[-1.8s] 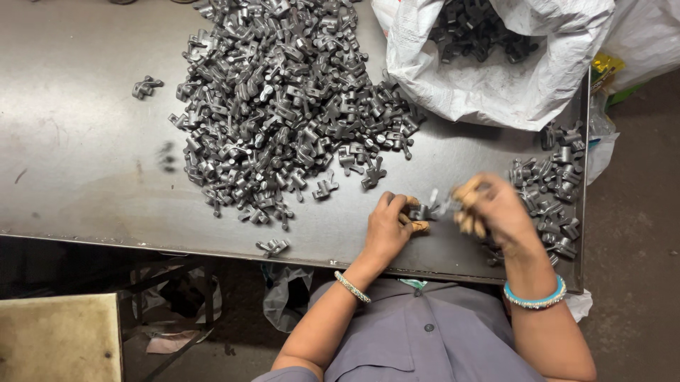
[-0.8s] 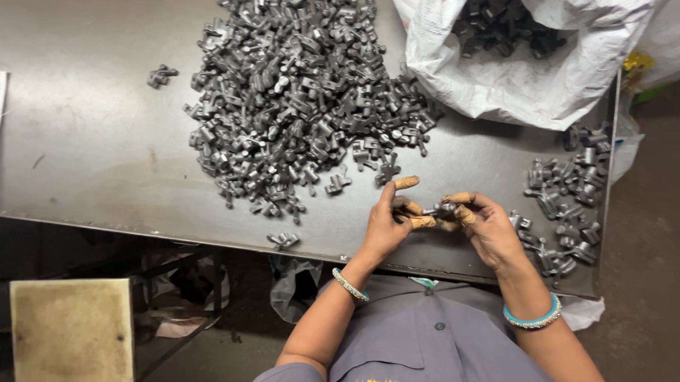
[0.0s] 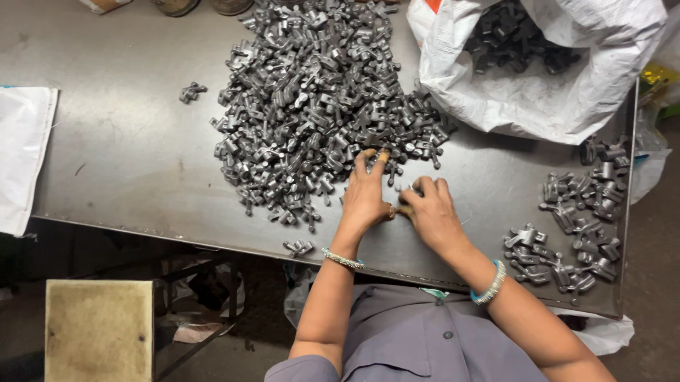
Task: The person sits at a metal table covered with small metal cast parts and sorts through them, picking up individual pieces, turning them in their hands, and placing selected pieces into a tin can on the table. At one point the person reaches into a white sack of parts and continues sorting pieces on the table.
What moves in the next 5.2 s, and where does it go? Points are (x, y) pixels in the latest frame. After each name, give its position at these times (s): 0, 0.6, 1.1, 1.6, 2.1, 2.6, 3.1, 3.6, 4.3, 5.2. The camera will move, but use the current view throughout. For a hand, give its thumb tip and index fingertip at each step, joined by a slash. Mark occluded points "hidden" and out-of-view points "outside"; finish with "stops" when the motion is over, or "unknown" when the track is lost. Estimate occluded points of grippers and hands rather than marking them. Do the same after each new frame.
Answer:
small metal cast part: (391, 170) (427, 212) (420, 203) (415, 205) (425, 207) (443, 215) (450, 218) hidden hidden hidden
small metal cast part: (412, 192) (456, 224) (432, 213) (437, 236) (459, 230) hidden hidden hidden hidden hidden
left hand: (390, 217)/(384, 153) (425, 237)/(431, 193) (405, 228)/(405, 187) (404, 225)/(412, 192) (421, 231)/(427, 191) (416, 220)/(413, 181) (439, 218)/(430, 186) (407, 168)/(397, 120) (410, 219)/(414, 193) (440, 236)/(442, 222)
right hand: (401, 209)/(402, 196) (467, 226)/(465, 216) (433, 225)/(428, 182) (441, 249)/(439, 222) (467, 218)/(458, 207) (437, 224)/(441, 204) (460, 218)/(451, 207) (422, 162)/(430, 122) (449, 237)/(442, 211) (471, 235)/(467, 226)

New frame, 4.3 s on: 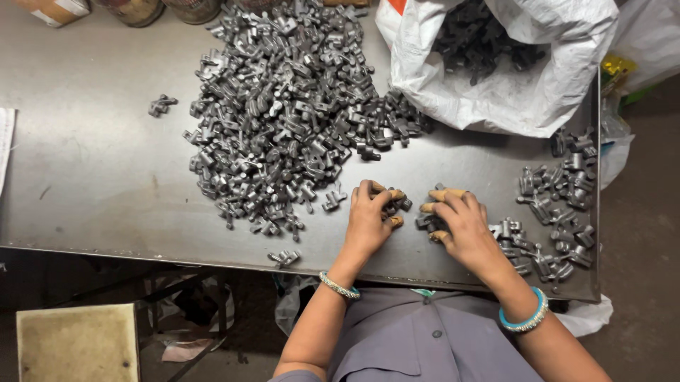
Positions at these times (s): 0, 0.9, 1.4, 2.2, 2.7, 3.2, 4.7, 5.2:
small metal cast part: (429, 222) (439, 227) (453, 222) hidden hidden hidden hidden hidden
small metal cast part: hidden hidden (421, 218) (451, 231) (494, 214) (504, 237) hidden hidden
small metal cast part: (396, 203) (397, 202) (397, 202) (397, 202) (403, 212) (408, 217) (398, 214) (396, 210)
small metal cast part: (439, 193) (435, 208) stops
small metal cast part: hidden hidden hidden hidden (421, 212) (422, 214) (445, 233) (482, 237)
left hand: (395, 221)/(398, 195) (426, 236)/(427, 222) (407, 229)/(404, 213) (430, 234)/(436, 219) (418, 225)/(417, 202) (419, 236)/(415, 203) (396, 228)/(397, 197) (393, 225)/(393, 191)
right hand: (435, 237)/(426, 211) (456, 233)/(451, 224) (452, 226)/(452, 209) (459, 243)/(457, 222) (497, 219)/(498, 202) (520, 254)/(523, 230) (452, 234)/(447, 218) (480, 246)/(487, 229)

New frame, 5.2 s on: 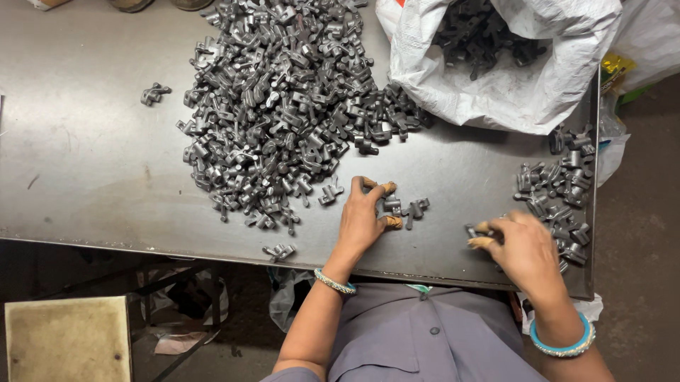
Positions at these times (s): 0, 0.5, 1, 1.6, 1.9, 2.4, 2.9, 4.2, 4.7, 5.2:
small metal cast part: (392, 205) (389, 209) (406, 208) (408, 207) (422, 208) (425, 205) (442, 195) hidden hidden hidden
small metal cast part: (416, 209) (425, 219) (449, 219) (439, 216) hidden hidden hidden hidden hidden hidden
small metal cast part: (477, 232) (466, 272) stops
small metal cast part: hidden hidden hidden hidden hidden hidden hidden (379, 274) (379, 274) (396, 257)
left hand: (389, 220)/(390, 186) (376, 219)/(385, 193) (405, 220)/(396, 194) (404, 218)/(398, 194) (410, 223)/(406, 199) (415, 218)/(408, 183) (406, 228)/(390, 192) (371, 246)/(344, 211) (419, 227)/(404, 198) (411, 267)/(409, 245)
right hand: (475, 242)/(482, 225) (420, 222)/(420, 204) (458, 222)/(446, 211) (442, 228)/(435, 209) (479, 171)/(491, 145) (435, 213)/(436, 199) (455, 199)/(446, 178) (373, 207)/(342, 189) (458, 198)/(448, 172) (446, 238)/(449, 209)

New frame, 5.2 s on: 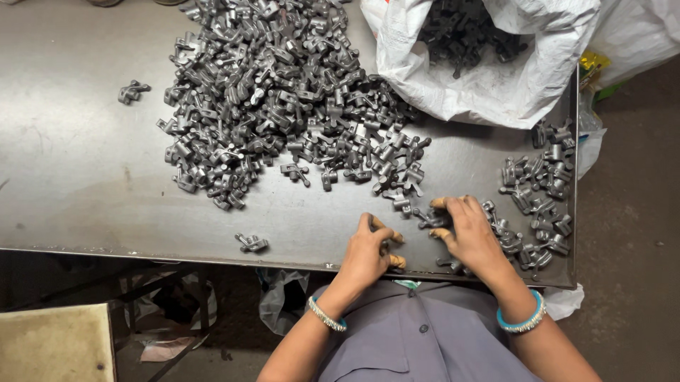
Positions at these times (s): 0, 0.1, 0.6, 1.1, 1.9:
small metal cast part: (388, 250) (389, 241) (390, 234) (385, 229) (414, 198)
left hand: (402, 262)/(399, 240) (399, 251)/(397, 232) (387, 231)/(387, 213) (386, 241)/(388, 217) (392, 216)/(391, 191)
right hand: (436, 232)/(437, 203) (429, 237)/(437, 205) (434, 230)/(441, 212) (440, 220)/(430, 214) (427, 207)/(427, 192)

